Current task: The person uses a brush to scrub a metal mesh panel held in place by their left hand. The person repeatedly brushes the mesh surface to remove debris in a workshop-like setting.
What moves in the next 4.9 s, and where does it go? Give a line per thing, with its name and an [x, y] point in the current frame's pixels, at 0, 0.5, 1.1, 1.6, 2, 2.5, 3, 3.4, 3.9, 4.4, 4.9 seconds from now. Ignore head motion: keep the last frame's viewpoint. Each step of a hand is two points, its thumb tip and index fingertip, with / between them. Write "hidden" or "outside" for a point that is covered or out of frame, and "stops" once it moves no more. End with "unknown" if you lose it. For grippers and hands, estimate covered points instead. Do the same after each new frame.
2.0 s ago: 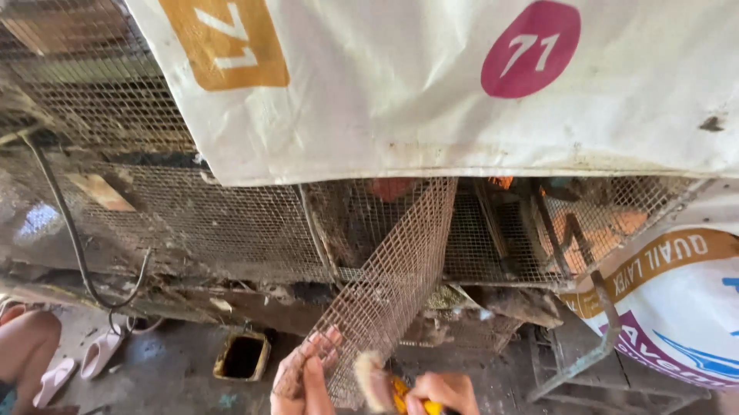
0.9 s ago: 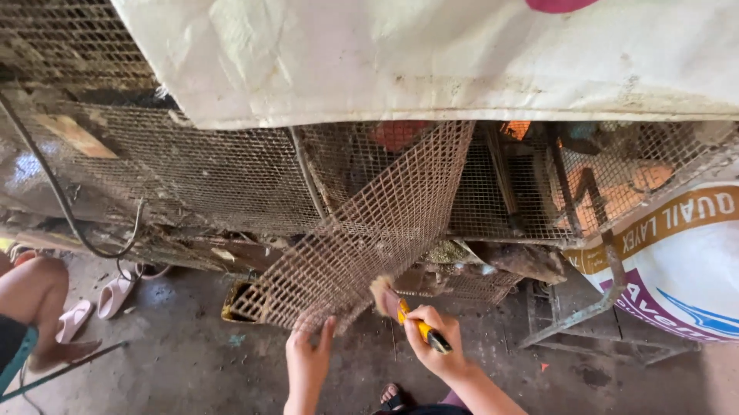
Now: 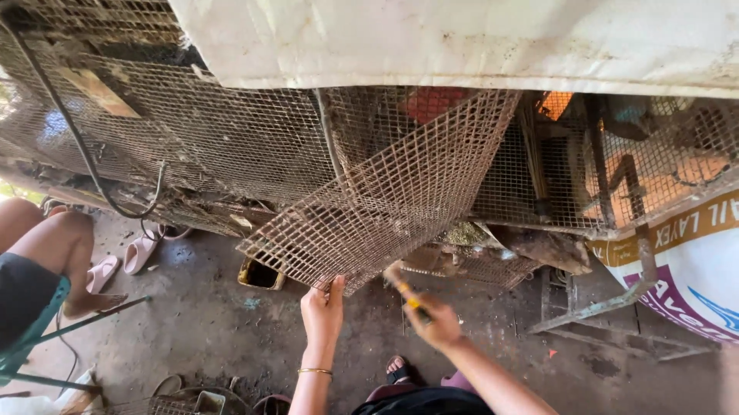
yellow-handled paintbrush: [410, 296] [443, 274] [387, 299] [392, 295] [470, 239] [487, 236] [439, 264] [449, 260] [473, 233] [551, 218] [491, 228]
left hand: [340, 278]/[337, 304] [345, 282]/[338, 309] [336, 272]/[336, 286] [339, 272]/[338, 292] [339, 273]/[331, 302] [343, 280]/[341, 301] [340, 277]/[338, 300] [341, 277]/[335, 302] [343, 280]/[340, 301] [341, 278]/[338, 301] [342, 279]/[342, 293]
right hand: [406, 306]/[401, 289] [442, 278]/[440, 274] [387, 308]/[383, 298] [387, 301]/[381, 286] [462, 251]/[460, 250] [481, 252]/[482, 249] [442, 295]/[438, 293] [449, 276]/[449, 270] [471, 259]/[476, 249] [544, 256]/[564, 247] [494, 245]/[501, 238]

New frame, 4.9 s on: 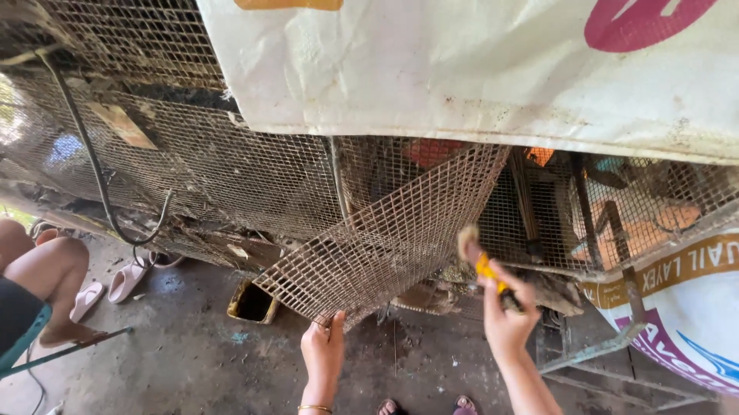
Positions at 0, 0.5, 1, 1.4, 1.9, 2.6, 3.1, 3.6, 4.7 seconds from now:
yellow-handled paintbrush: [485, 266] [510, 252] [477, 288] [472, 263] [506, 244] [475, 277] [471, 268] [418, 306] [362, 357]
right hand: [488, 283]/[494, 277] [514, 271]/[524, 264] [484, 287]/[487, 283] [476, 273]/[475, 271] [520, 250]/[533, 251] [479, 268]/[486, 266] [481, 280]/[485, 275] [423, 344]/[428, 351] [367, 405]/[370, 394]

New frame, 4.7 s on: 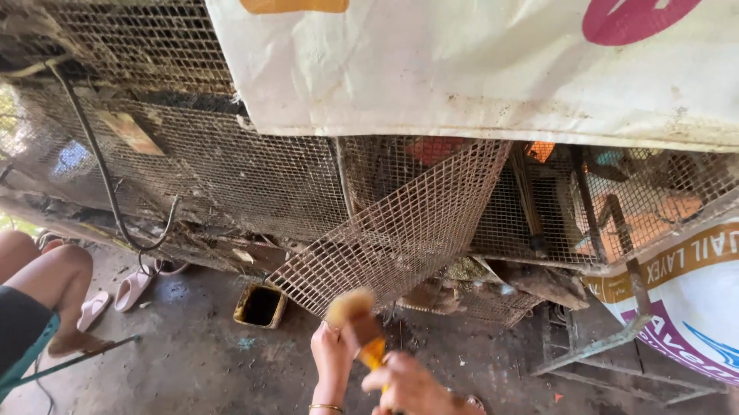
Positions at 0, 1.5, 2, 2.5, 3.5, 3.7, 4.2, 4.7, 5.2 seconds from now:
yellow-handled paintbrush: [372, 352] [496, 257] [499, 251] [505, 261] [388, 337] [451, 290] [406, 325] [407, 334] [485, 276]
left hand: [352, 317]/[348, 325] [351, 315]/[347, 339] [347, 313]/[347, 330] [345, 309]/[345, 328] [347, 311]/[345, 320] [348, 310]/[344, 335] [349, 312]/[348, 328] [341, 314]/[344, 317] [336, 306]/[333, 330]
right hand: [378, 398]/[380, 388] [467, 292]/[469, 298] [465, 289]/[476, 308] [480, 293]/[479, 303] [391, 377]/[397, 378] [448, 328]/[439, 331] [410, 374]/[407, 372] [398, 371]/[405, 372] [469, 300]/[469, 304]

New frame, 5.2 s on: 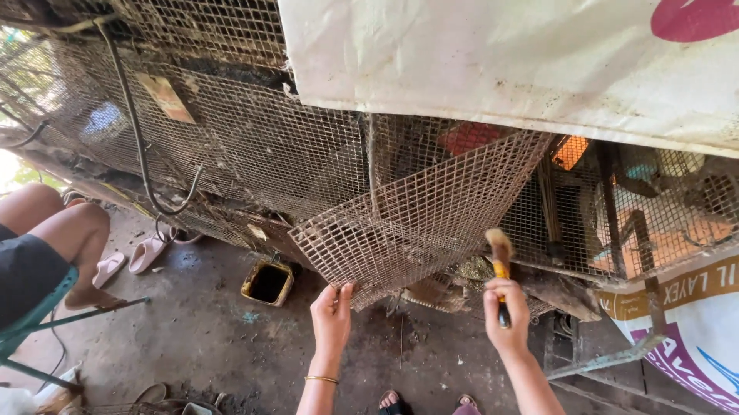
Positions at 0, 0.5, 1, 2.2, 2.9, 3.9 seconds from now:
yellow-handled paintbrush: [501, 273] [432, 308] [394, 337] [460, 285] [451, 288] [405, 325]
right hand: [482, 295]/[481, 299] [426, 333]/[427, 335] [395, 357]/[397, 359] [447, 296]/[445, 292] [440, 301]/[436, 300] [407, 351]/[400, 344]

